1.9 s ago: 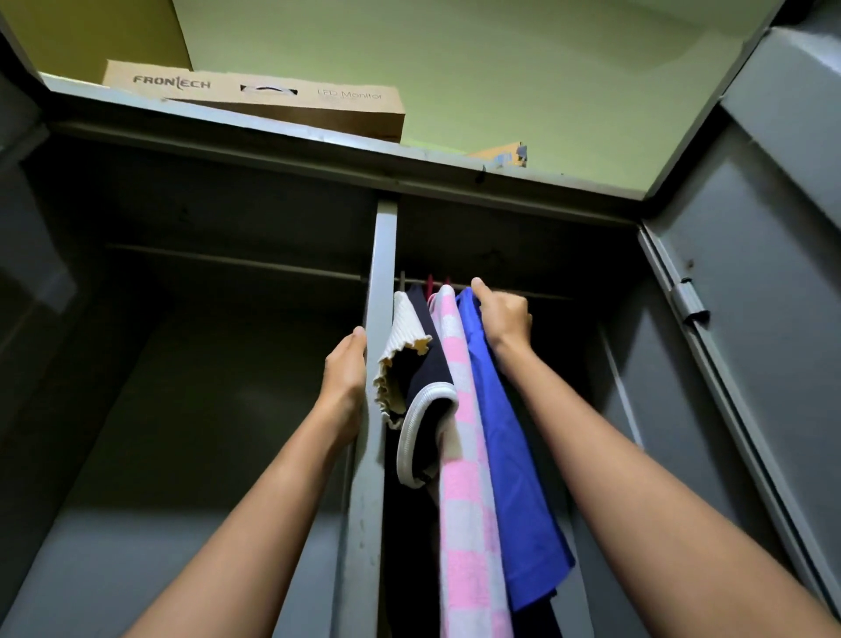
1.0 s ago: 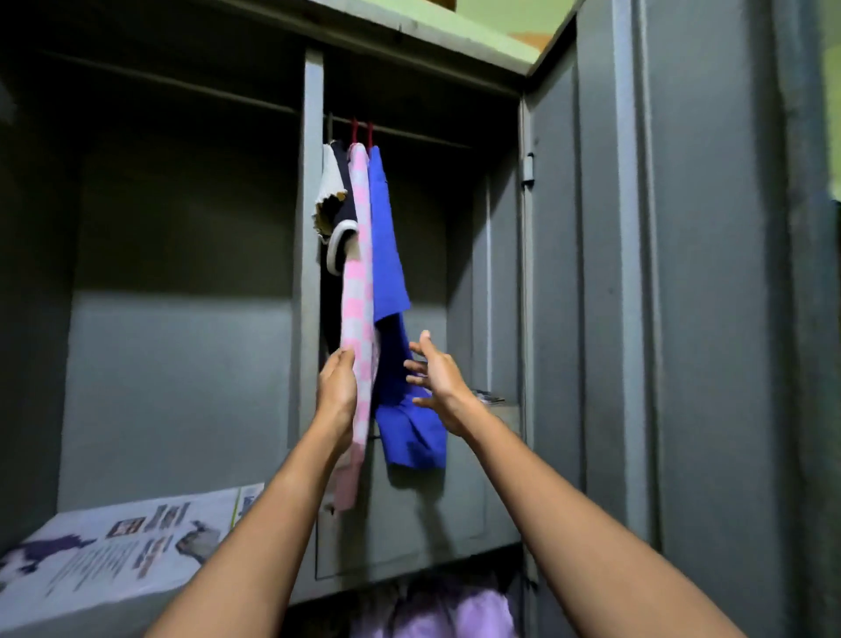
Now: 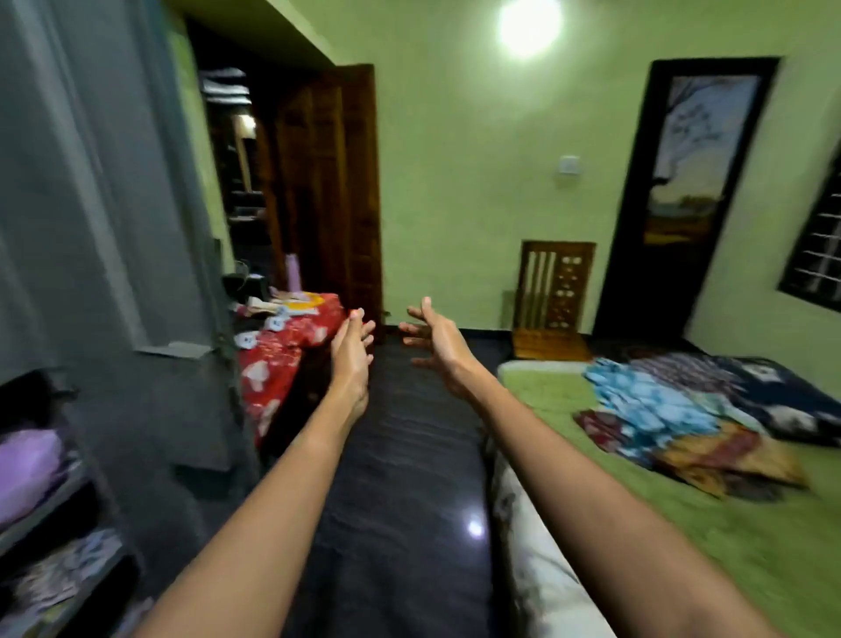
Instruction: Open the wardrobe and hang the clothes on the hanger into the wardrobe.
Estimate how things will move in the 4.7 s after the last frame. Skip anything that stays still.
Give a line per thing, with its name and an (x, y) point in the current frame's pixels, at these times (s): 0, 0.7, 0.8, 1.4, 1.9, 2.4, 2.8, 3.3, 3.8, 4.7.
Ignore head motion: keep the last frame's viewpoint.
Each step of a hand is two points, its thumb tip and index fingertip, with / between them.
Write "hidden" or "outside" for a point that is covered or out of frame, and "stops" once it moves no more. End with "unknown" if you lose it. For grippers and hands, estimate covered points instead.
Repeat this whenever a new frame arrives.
white ribbed sweater on pink hanger: (552, 566) (552, 566) (552, 566) (551, 575) (551, 568) (549, 542) (536, 492) (411, 558) (233, 584) (102, 487)
left hand: (358, 316)/(367, 313) (650, 470)/(652, 475) (658, 483)/(660, 487) (630, 545)/(628, 553) (625, 553)/(625, 563) (624, 534)/(622, 535) (570, 482)/(568, 491) (396, 473)/(391, 504) (100, 480)/(104, 476) outside
right hand: (423, 299)/(402, 310) (741, 495)/(715, 500) (744, 519)/(722, 521) (665, 605)/(670, 615) (675, 615)/(681, 613) (640, 556)/(634, 548) (604, 491)/(601, 483) (438, 451)/(435, 423) (175, 473)/(192, 462) (61, 369)/(57, 321)

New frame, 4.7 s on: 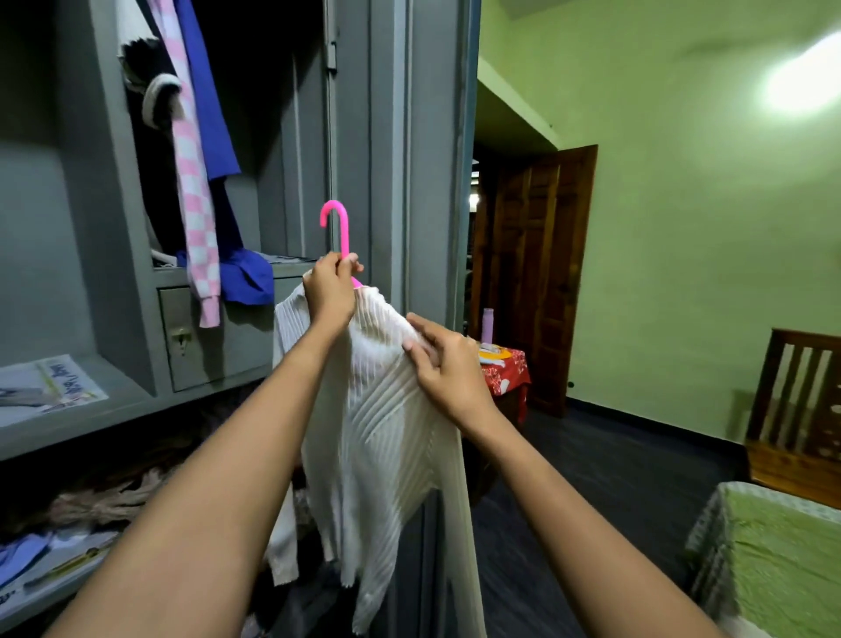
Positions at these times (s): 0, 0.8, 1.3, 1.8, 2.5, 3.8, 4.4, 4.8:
white ribbed sweater on pink hanger: (374, 434) (291, 168) (241, 126) (230, 85) (228, 112) (243, 238) stops
left hand: (346, 254)/(358, 266) (182, 69)/(192, 86) (102, 17)/(90, 8) outside (100, 11)/(109, 8) (355, 300)/(369, 299) (797, 533)/(810, 540) outside
right hand: (409, 339)/(410, 314) (333, 74)/(323, 77) (269, 37)/(261, 31) (213, 14)/(214, 30) outside/(196, 8) (393, 293)/(389, 301) outside outside

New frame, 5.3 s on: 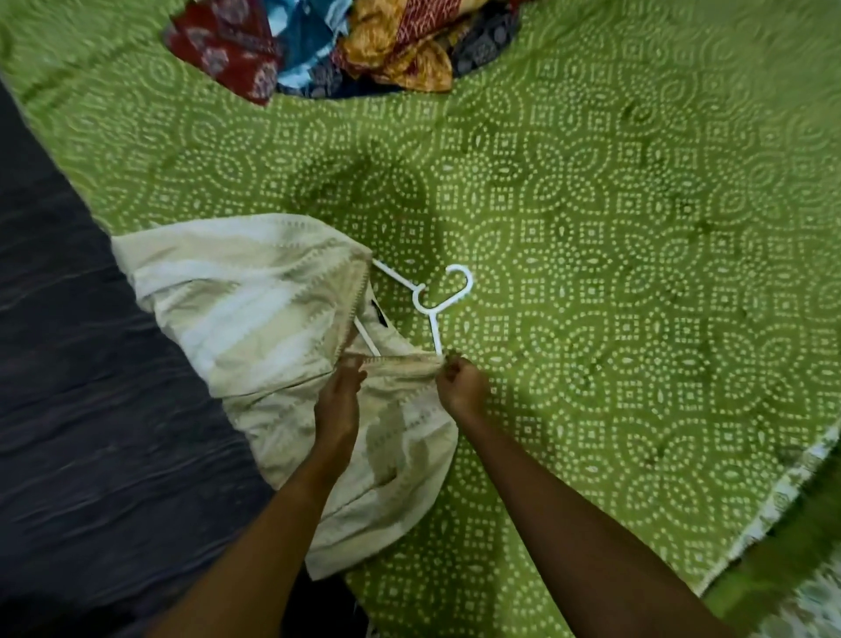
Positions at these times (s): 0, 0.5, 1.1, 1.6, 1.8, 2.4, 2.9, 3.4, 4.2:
cream V-neck top on white hanger: (309, 368) (298, 367) (208, 389) outside outside hidden hidden hidden hidden
left hand: (350, 358)/(363, 354) (382, 351)/(386, 351) (161, 470)/(177, 443) unknown
right hand: (444, 372)/(439, 374) (397, 384)/(399, 374) (240, 401)/(245, 355) unknown

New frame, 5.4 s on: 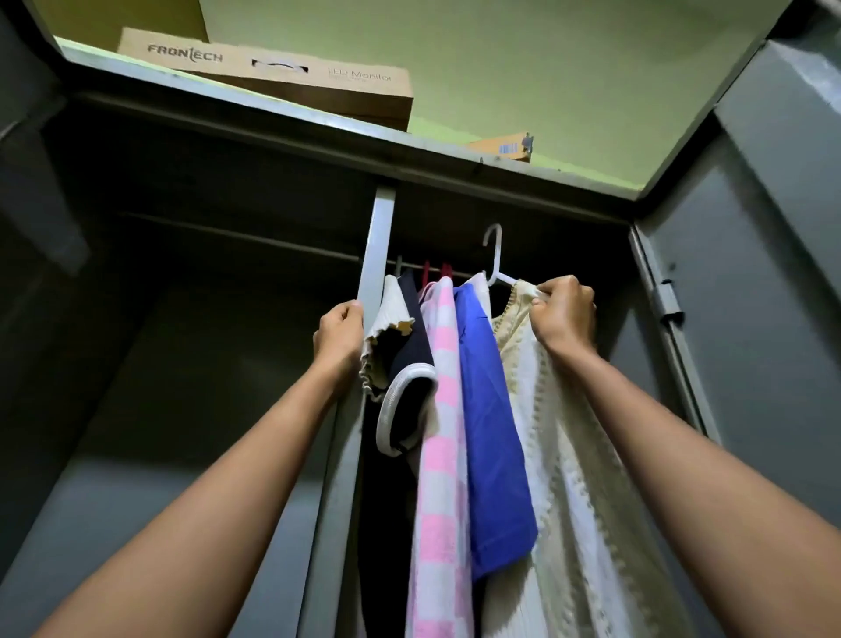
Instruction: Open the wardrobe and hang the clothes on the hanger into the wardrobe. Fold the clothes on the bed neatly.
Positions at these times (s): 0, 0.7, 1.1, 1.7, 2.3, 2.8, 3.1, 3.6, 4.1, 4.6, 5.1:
cream V-neck top on white hanger: (578, 474) (554, 461) (547, 477) (478, 551) (523, 502) hidden hidden hidden hidden hidden hidden
left hand: (357, 300)/(374, 307) (357, 297)/(364, 312) (350, 314)/(371, 339) (344, 398)/(362, 407) outside unknown
right hand: (542, 295)/(541, 288) (497, 282)/(502, 290) (511, 278)/(496, 287) (452, 417)/(450, 419) unknown

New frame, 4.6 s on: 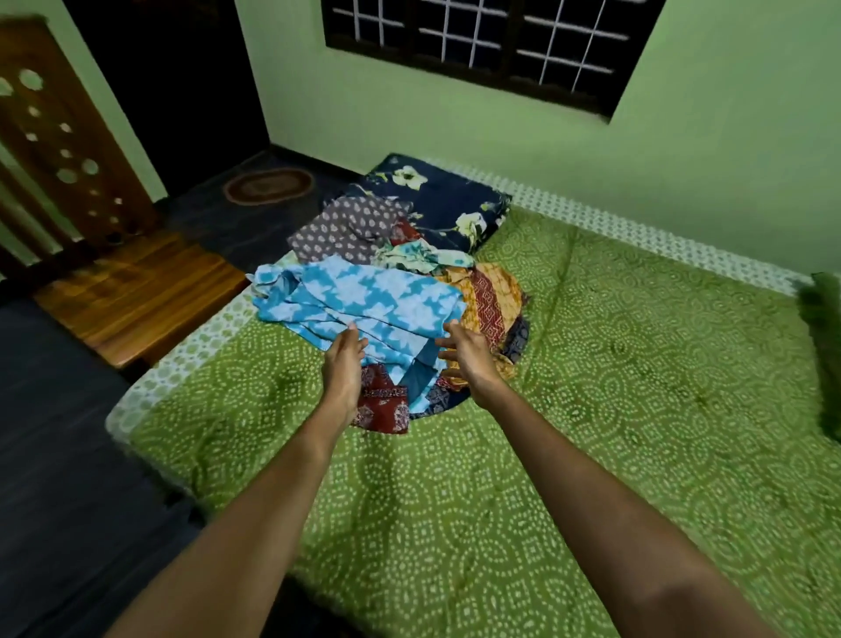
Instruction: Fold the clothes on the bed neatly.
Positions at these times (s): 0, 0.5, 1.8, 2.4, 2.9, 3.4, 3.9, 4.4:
light blue floral garment: (365, 309) (365, 309) (342, 321) (547, 458) (794, 512) (774, 467) (776, 387) (827, 415)
left hand: (354, 327)/(358, 327) (357, 302)/(361, 309) (336, 279)/(354, 292) (674, 292)/(666, 280) outside outside (775, 258)/(777, 249) (751, 252)/(728, 256)
right hand: (451, 323)/(444, 329) (400, 314)/(408, 307) (403, 316)/(412, 294) (831, 367)/(767, 397) outside outside outside outside

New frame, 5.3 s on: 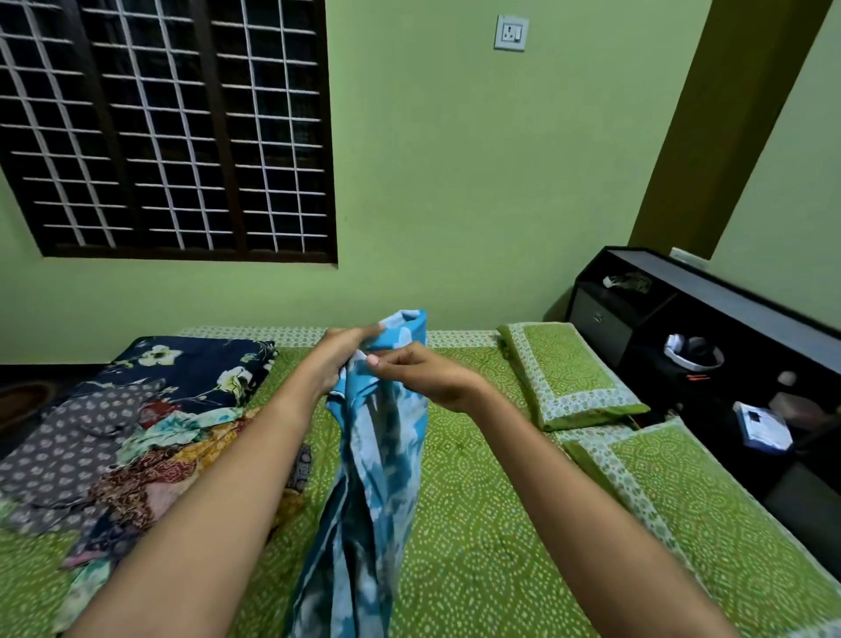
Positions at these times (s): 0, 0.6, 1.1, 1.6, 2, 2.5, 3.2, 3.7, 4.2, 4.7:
light blue floral garment: (374, 474) (397, 461) (470, 477) (459, 464) (454, 358) (466, 481) (455, 617) outside outside outside
left hand: (385, 335)/(386, 343) (397, 349)/(401, 346) (374, 335)/(380, 324) (408, 321)/(405, 320) (424, 283)/(422, 278) (418, 506)/(416, 503) outside outside (387, 578)/(380, 583) (403, 557)/(400, 561)
right hand: (366, 363)/(360, 380) (443, 366)/(460, 353) (502, 338)/(529, 323) (534, 319)/(537, 327) (537, 297)/(536, 290) (538, 519)/(535, 516) outside outside (423, 552)/(416, 567) (418, 552)/(410, 560)

